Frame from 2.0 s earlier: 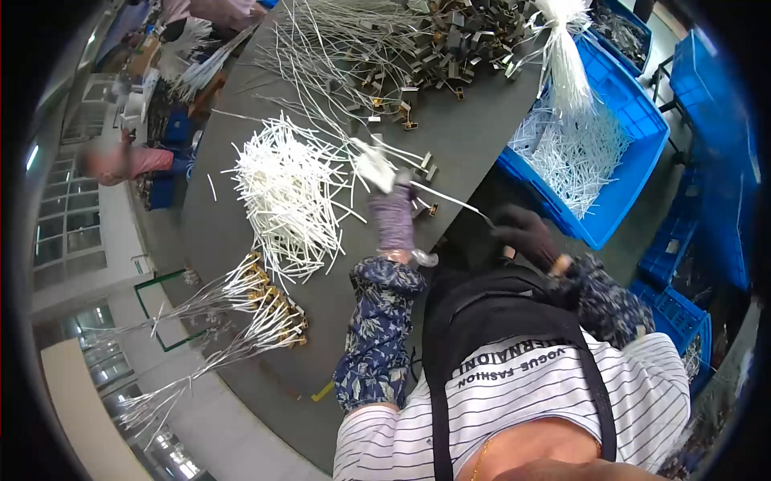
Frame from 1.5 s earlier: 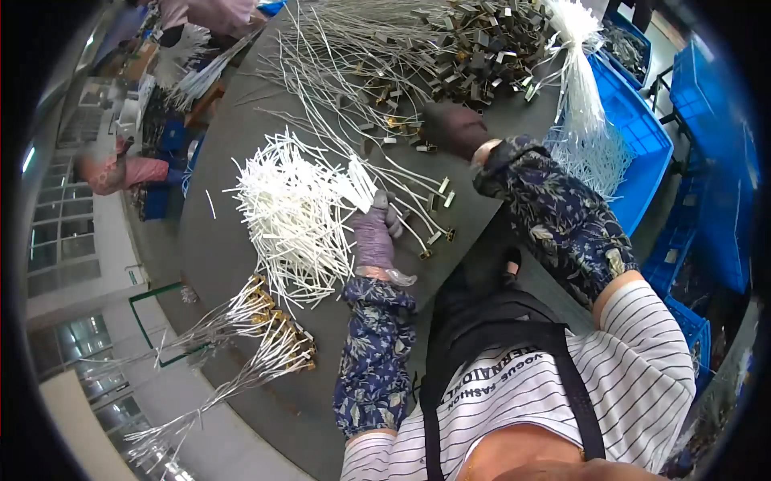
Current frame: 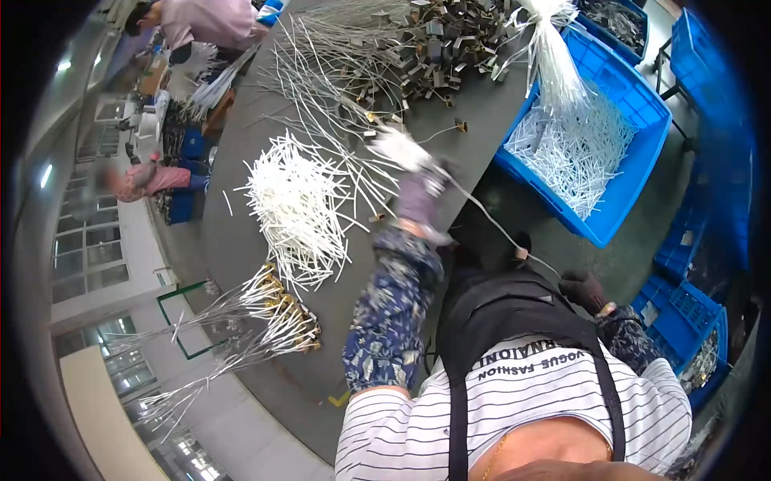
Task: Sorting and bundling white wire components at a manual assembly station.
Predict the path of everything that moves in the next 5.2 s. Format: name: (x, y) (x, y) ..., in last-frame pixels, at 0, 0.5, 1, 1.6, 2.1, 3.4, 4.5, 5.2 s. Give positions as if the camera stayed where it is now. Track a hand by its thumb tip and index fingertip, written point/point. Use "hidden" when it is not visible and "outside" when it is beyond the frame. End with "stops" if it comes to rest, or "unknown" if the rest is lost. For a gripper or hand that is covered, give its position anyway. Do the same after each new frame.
bunch of white sleeve tubes: (401, 149) (415, 167) (396, 171) (319, 146) (359, 168) (364, 144) (384, 176) (402, 155)
thin wire with metal end piece: (470, 198) (390, 153) hidden hidden hidden hidden hidden hidden
thin wire with metal end piece: (402, 131) (402, 131) (418, 166) (473, 210) (459, 200) hidden hidden hidden
thin wire with metal end piece: hidden hidden hidden hidden hidden (480, 209) (379, 167) hidden
left hand: (443, 155)/(453, 154) (427, 179)/(421, 189) (412, 159)/(427, 159) (332, 135)/(347, 133) (416, 171)/(424, 173) (386, 132)/(397, 133) (411, 184)/(409, 193) (429, 153)/(445, 157)
right hand: (567, 285)/(566, 288) (450, 204)/(453, 175) (521, 231)/(513, 223) (580, 289)/(581, 299) (547, 259)/(548, 269) (585, 318)/(585, 314) (460, 207)/(456, 182) (502, 224)/(495, 217)

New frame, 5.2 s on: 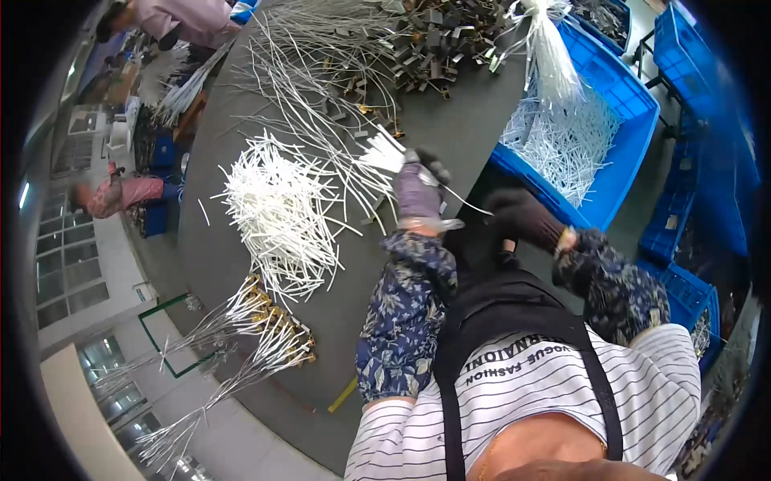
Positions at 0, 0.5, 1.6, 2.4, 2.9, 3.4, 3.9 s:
bunch of white sleeve tubes: (388, 156) (327, 148) (398, 184) (431, 131) (310, 139) (390, 153) (381, 173)
thin wire with metal end piece: (404, 150) (475, 216) (356, 175) hidden hidden hidden hidden
thin wire with metal end piece: hidden hidden hidden (457, 145) (466, 197) (453, 184) (361, 155)
left hand: (417, 153)/(435, 156) (350, 133)/(361, 130) (416, 193)/(411, 190) (449, 140)/(465, 145) (336, 117)/(349, 114) (422, 157)/(432, 155) (403, 180)/(408, 182)
right hand: (500, 223)/(492, 217) (579, 292)/(579, 290) (458, 219)/(448, 201) (520, 224)/(521, 219) (580, 288)/(580, 291) (561, 279)/(560, 280) (448, 222)/(445, 205)

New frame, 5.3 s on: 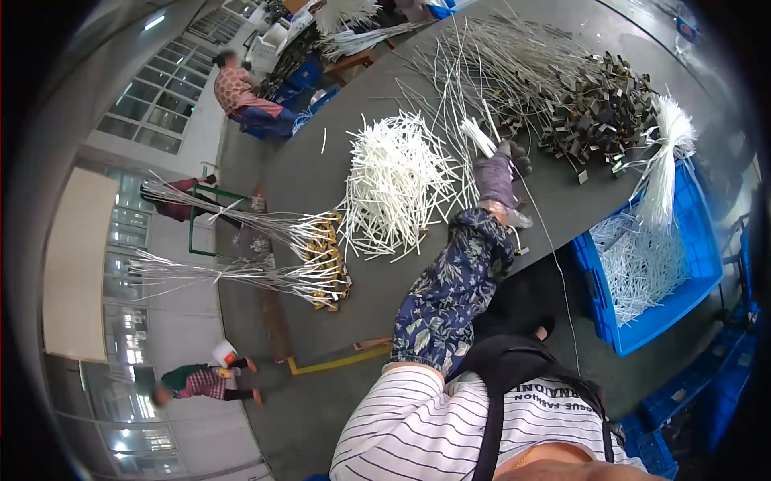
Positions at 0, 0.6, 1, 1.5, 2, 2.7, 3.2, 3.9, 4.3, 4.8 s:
bunch of white sleeve tubes: (479, 138) (476, 171) (537, 222) (430, 165) (532, 252) (467, 192) (450, 182) (495, 177) (462, 147) (526, 215)
thin wire with metal end piece: (549, 240) (545, 249) (559, 277) (528, 275) (549, 297) hidden hidden hidden hidden hidden
thin wire with metal end piece: hidden hidden hidden hidden hidden hidden (541, 137) (545, 262) (543, 275) (551, 262)
left hand: (506, 139)/(515, 147) (503, 172)/(527, 187) (556, 243)/(556, 242) (457, 168)/(462, 172) (530, 263)/(530, 249) (472, 204)/(463, 204) (475, 191)/(481, 199) (537, 189)/(545, 201) (487, 147)/(494, 154) (541, 220)/(550, 227)
right hand: (572, 399)/(576, 393) (580, 398)/(583, 392) (579, 388)/(579, 384) (575, 390)/(577, 388) (573, 373)/(572, 372) (523, 191)/(527, 165) (549, 192)/(553, 185) (584, 398)/(582, 401) (579, 395)/(578, 398) (576, 387)/(576, 387)

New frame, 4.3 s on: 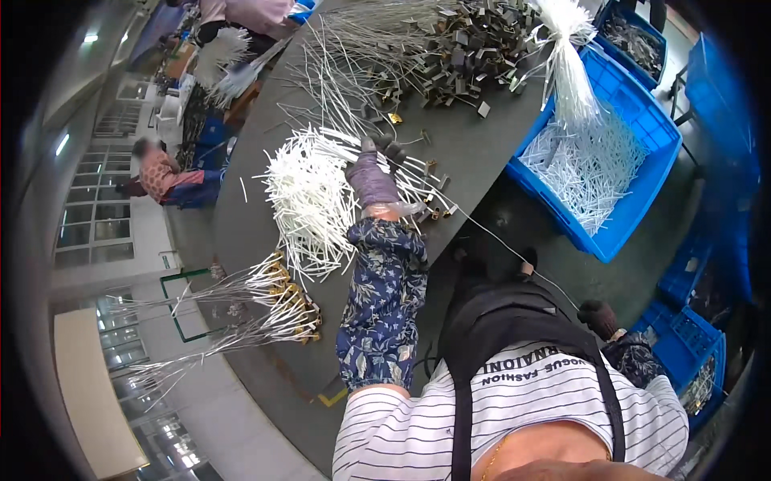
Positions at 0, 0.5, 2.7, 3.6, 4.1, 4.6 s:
bunch of white sleeve tubes: (340, 148) (431, 179) (407, 158) (450, 194) (400, 183) (377, 175)
thin wire with metal end piece: (479, 225) (484, 208) hidden hidden hidden hidden
thin wire with metal end piece: hidden hidden (484, 208) (480, 214) (352, 158) hidden
left hand: (361, 136)/(374, 138) (447, 177)/(461, 178) (442, 186)/(450, 165) (464, 203)/(467, 197) (404, 188)/(405, 193) (405, 170)/(415, 166)
right hand: (581, 315)/(582, 318) (574, 310)/(574, 310) (585, 315)/(588, 312) (569, 296)/(570, 299) (430, 205)/(430, 180) (446, 178)/(444, 167)

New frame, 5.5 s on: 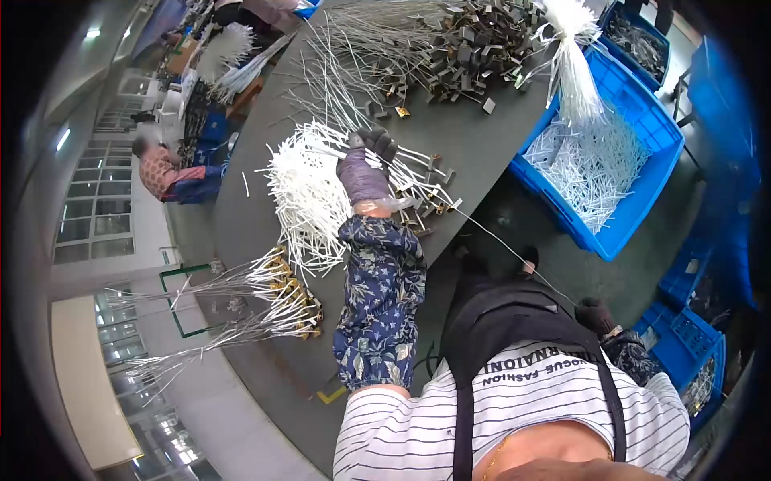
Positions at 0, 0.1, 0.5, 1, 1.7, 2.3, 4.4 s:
bunch of white sleeve tubes: (329, 142) (350, 149) (324, 159) (399, 181) (350, 189) (382, 185) (377, 172)
thin wire with metal end piece: (476, 222) (476, 222) (474, 228) (457, 198) (369, 150) hidden hidden
left hand: (358, 134)/(370, 133) (379, 137)/(393, 137) (352, 150)/(362, 148) (446, 184)/(456, 183) (371, 189)/(381, 194) (412, 181)/(422, 185) (411, 168)/(428, 175)
right hand: (577, 310)/(578, 314) (576, 306)/(576, 310) (584, 305)/(584, 309) (558, 276)/(556, 282) (394, 118)/(410, 110) (409, 106)/(419, 103) (550, 263)/(548, 271)

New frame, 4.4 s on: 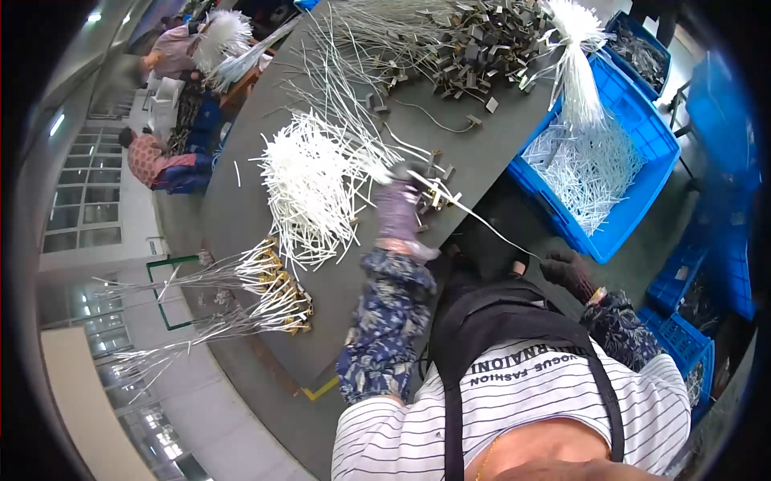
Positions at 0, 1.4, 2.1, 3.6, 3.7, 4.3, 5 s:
bunch of white sleeve tubes: (375, 166) (344, 136) (433, 180) (399, 134) (367, 117) (318, 118) hidden
thin wire with metal end piece: (404, 103) (487, 213) (468, 196) hidden hidden hidden hidden
thin wire with metal end piece: hidden hidden hidden (471, 190) (484, 196) (470, 193) (476, 215)
left hand: (410, 163)/(427, 171) (361, 124)/(373, 123) (464, 184)/(467, 181) (444, 166)/(443, 156) (393, 116)/(406, 115) (361, 122)/(367, 120) (412, 156)/(420, 162)
right hand: (546, 263)/(543, 270) (582, 304)/(583, 309) (570, 284)/(571, 288) (570, 284)/(570, 287) (581, 298)/(581, 301) (569, 293)/(569, 298) (572, 311)/(571, 308)

